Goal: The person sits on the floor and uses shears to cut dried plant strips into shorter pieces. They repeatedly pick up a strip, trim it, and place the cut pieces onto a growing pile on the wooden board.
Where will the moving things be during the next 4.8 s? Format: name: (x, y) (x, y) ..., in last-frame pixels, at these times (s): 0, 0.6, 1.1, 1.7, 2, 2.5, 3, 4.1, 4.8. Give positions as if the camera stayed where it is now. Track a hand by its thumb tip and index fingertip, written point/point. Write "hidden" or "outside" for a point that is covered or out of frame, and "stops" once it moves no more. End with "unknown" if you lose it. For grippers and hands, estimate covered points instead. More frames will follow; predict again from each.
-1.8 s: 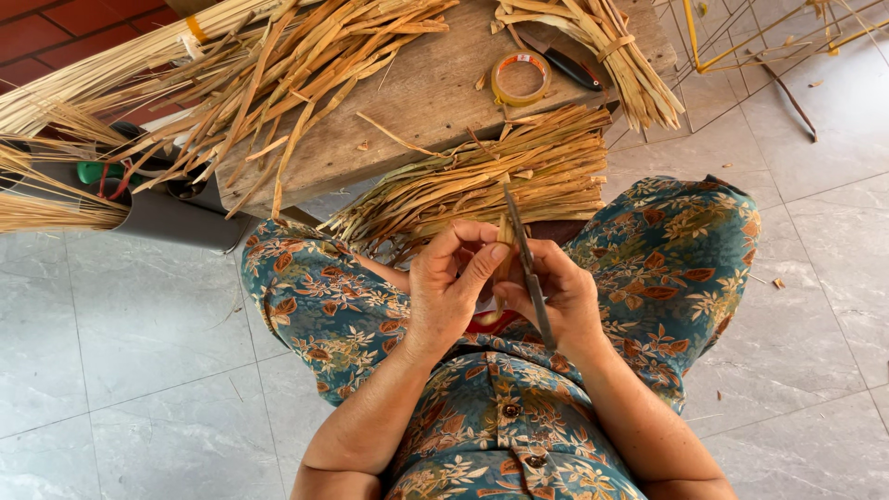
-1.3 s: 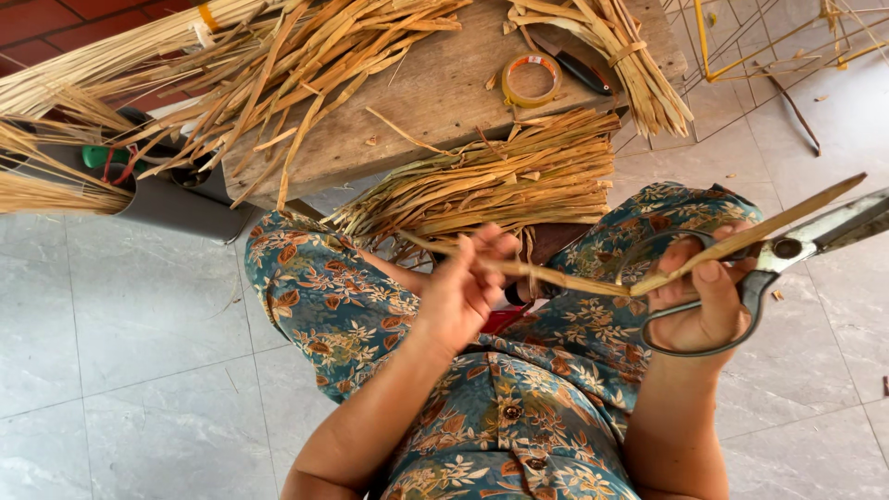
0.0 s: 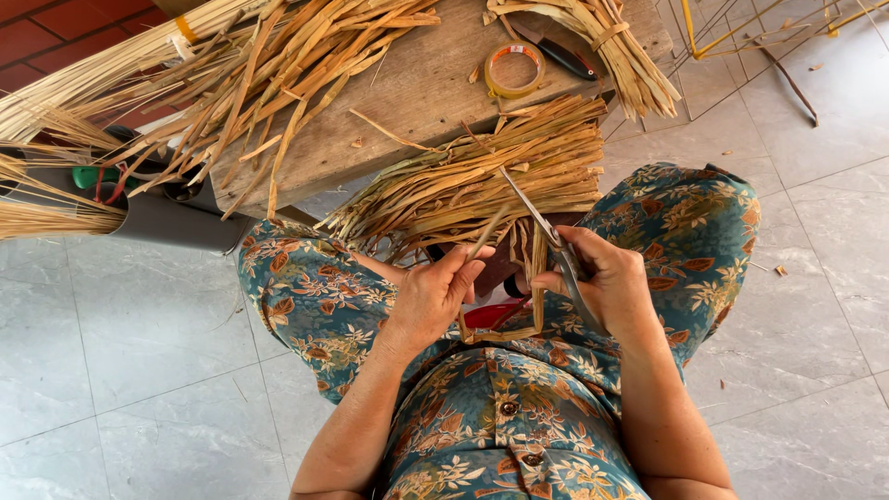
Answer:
large metal shears: (554, 240) (658, 203) (666, 197) (652, 217) (645, 214) (639, 202) (638, 200) (606, 215) (598, 234)
dried plant strip: (500, 335) (480, 271) hidden hidden hidden hidden hidden hidden hidden
left hand: (478, 264)/(487, 247) (324, 227)/(263, 209) (461, 201)/(463, 179) (439, 100)/(434, 96) (519, 229)/(511, 217) (516, 209)/(510, 205) (525, 181)/(519, 175) (515, 262)/(506, 243) (519, 271)/(507, 258)
right hand: (534, 280)/(553, 232) (594, 226)/(612, 206) (624, 210)/(632, 194) (622, 217)/(630, 207) (615, 215)/(620, 205) (611, 204)/(614, 196) (611, 203)/(613, 194) (536, 250)/(570, 202) (527, 261)/(555, 217)

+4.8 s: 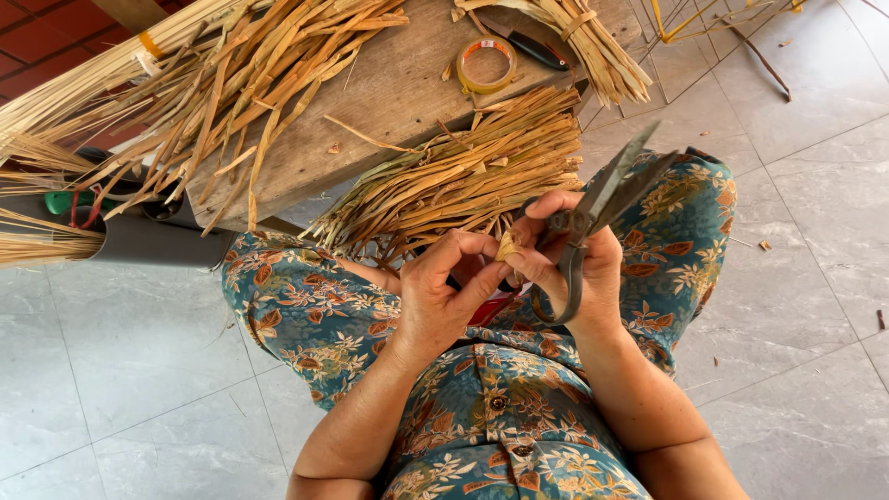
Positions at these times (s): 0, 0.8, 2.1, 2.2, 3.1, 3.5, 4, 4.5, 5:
large metal shears: (581, 224) (508, 252) (767, 223) (732, 223) (541, 208) (528, 145) (530, 121) (555, 155) (475, 235)
dried plant strip: (508, 257) (486, 261) (618, 258) (593, 262) (408, 248) (421, 257) (423, 258) (388, 251) (244, 212)
left hand: (506, 266)/(493, 254) (470, 247)/(469, 237) (441, 212)/(474, 204) (416, 200)/(443, 189) (418, 248)/(419, 229) (423, 266)/(425, 246) (421, 267)/(426, 248) (394, 241)/(405, 239) (191, 200)/(215, 186)
right hand: (512, 255)/(537, 209) (478, 307)/(507, 225) (685, 249)/(689, 219) (663, 251)/(664, 219) (526, 249)/(535, 192) (511, 194)/(500, 128) (531, 170)/(525, 113) (525, 187)/(525, 161) (478, 249)/(475, 228)

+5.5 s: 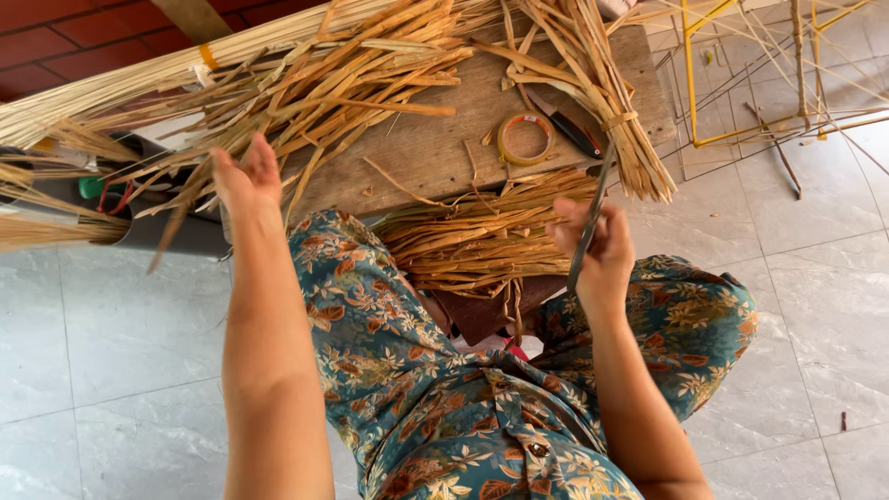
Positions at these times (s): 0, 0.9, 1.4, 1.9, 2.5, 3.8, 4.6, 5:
large metal shears: (590, 222) (578, 275) (589, 278) (591, 269) (671, 231) (570, 252) (566, 262) (596, 259)
dried plant strip: hidden hidden hidden hidden (576, 239) (537, 246) (536, 262) (540, 236)
left hand: (203, 142)/(219, 134) (390, 65)/(384, 44) (527, 268)/(525, 257) (531, 234)/(528, 226) (575, 250)/(579, 229) (537, 229)/(537, 222) (550, 232)/(544, 233) (560, 205)/(563, 200)
right hand: (564, 225)/(580, 211) (557, 270)/(566, 263) (566, 270)/(575, 265) (566, 273)/(578, 264) (609, 234)/(648, 213) (522, 297)/(573, 230) (531, 288)/(553, 247) (551, 276)/(569, 249)

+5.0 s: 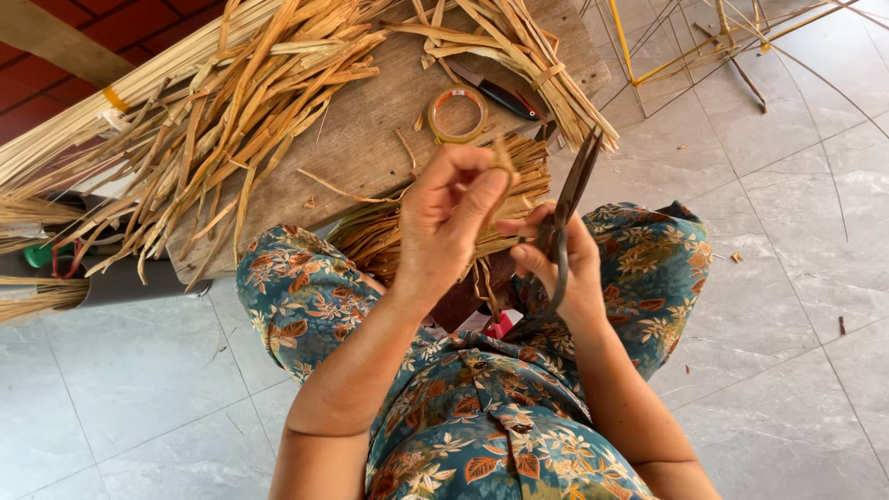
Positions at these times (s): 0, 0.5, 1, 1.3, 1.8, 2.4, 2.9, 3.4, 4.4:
large metal shears: (560, 222) (724, 224) (865, 307) (590, 253) (609, 210) (554, 232) (471, 254) (482, 241) (540, 257)
dried plant strip: (486, 215) (621, 230) (599, 276) (481, 284) (434, 306) (436, 300) (332, 210) (257, 202) (245, 112)
left hand: (499, 180)/(502, 173) (562, 263)/(578, 279) (491, 174)/(509, 157) (480, 215)/(486, 195) (440, 226)/(445, 205) (467, 242)/(463, 223) (309, 199)/(339, 180) (461, 249)/(464, 243) (373, 114)/(351, 113)
right hand: (517, 248)/(532, 217) (663, 223)/(684, 211) (802, 312)/(808, 282) (563, 284)/(584, 251) (570, 250)/(606, 199) (525, 255)/(541, 225) (462, 284)/(469, 259) (476, 271)/(483, 244) (522, 267)/(529, 255)

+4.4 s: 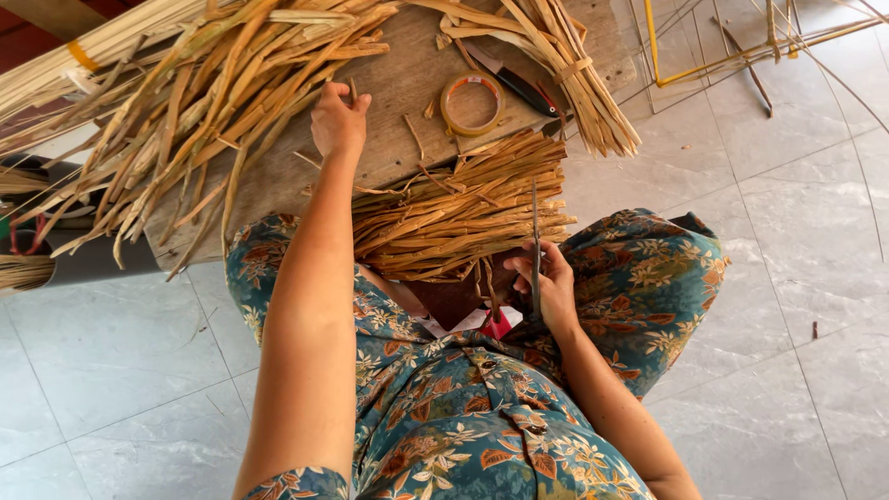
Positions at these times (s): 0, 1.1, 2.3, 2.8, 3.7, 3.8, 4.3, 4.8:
large metal shears: (536, 250) (567, 239) (536, 233) (513, 246) (522, 245) (533, 249) (622, 236) (791, 251)
dried plant strip: hidden hidden (486, 244) (488, 244) (501, 246) (503, 245) (523, 257) (584, 258)
left hand: (371, 88)/(347, 85) (505, 228)/(499, 220) (483, 237)/(485, 221) (482, 230)/(480, 229) (502, 234)/(501, 235) (504, 241)/(503, 235) (496, 289)/(508, 302) (393, 194)/(416, 177)
right hand: (518, 259)/(525, 247) (545, 243)/(551, 234) (495, 295)/(533, 213) (474, 302)/(517, 223) (493, 279)/(508, 242) (498, 271)/(513, 240) (568, 251)/(583, 228) (741, 254)/(752, 243)

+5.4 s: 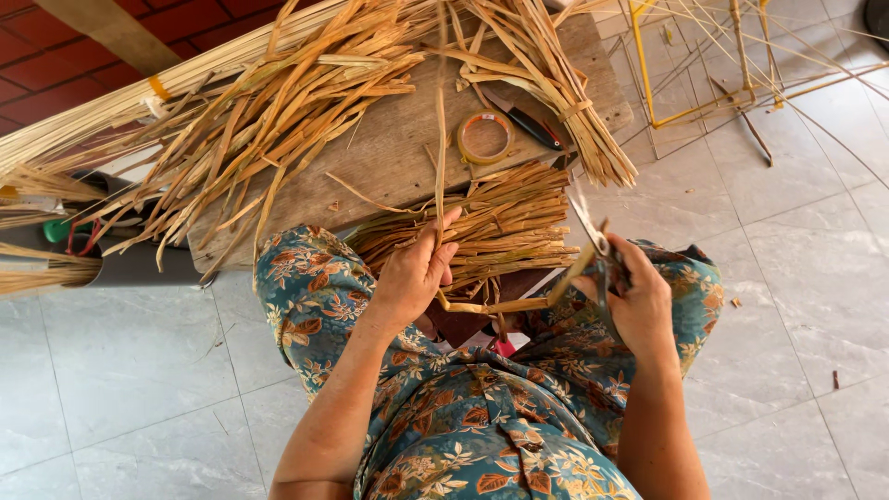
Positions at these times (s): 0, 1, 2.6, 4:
large metal shears: (600, 244) (604, 256) (594, 264) (557, 257)
dried plant strip: (465, 306) (460, 333) hidden hidden
left hand: (456, 245)/(454, 205) (466, 272)/(476, 244) unknown
right hand: (573, 278)/(607, 237) (579, 273)/(588, 254) (572, 269)/(570, 263) (541, 270)/(560, 242)

